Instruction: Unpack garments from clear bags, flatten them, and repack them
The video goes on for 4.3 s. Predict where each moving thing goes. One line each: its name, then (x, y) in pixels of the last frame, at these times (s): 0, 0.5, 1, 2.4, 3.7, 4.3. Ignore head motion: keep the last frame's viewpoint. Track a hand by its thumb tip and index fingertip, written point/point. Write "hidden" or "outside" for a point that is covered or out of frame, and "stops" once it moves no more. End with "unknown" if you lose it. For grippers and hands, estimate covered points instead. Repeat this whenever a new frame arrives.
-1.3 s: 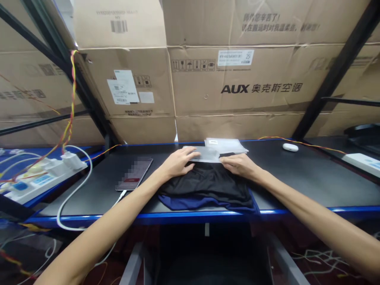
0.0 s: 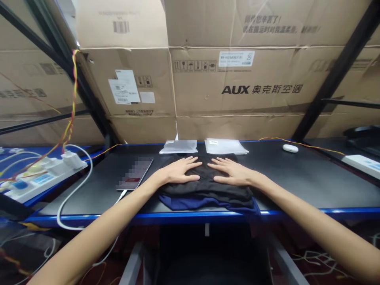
left hand: (199, 179)/(203, 163) (199, 168)/(201, 161) (195, 156)/(200, 151) (174, 198)/(177, 189) (169, 169)/(161, 170) (205, 174)/(213, 169)
right hand: (215, 181)/(207, 165) (216, 178)/(209, 165) (227, 158)/(224, 159) (241, 199)/(237, 195) (196, 187)/(191, 172) (225, 172)/(220, 165)

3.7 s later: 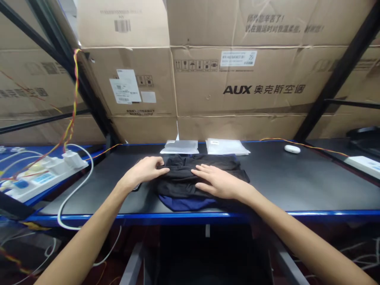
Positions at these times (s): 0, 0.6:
left hand: (170, 169)/(162, 170) (206, 174)/(214, 170)
right hand: (197, 187)/(192, 172) (226, 173)/(222, 165)

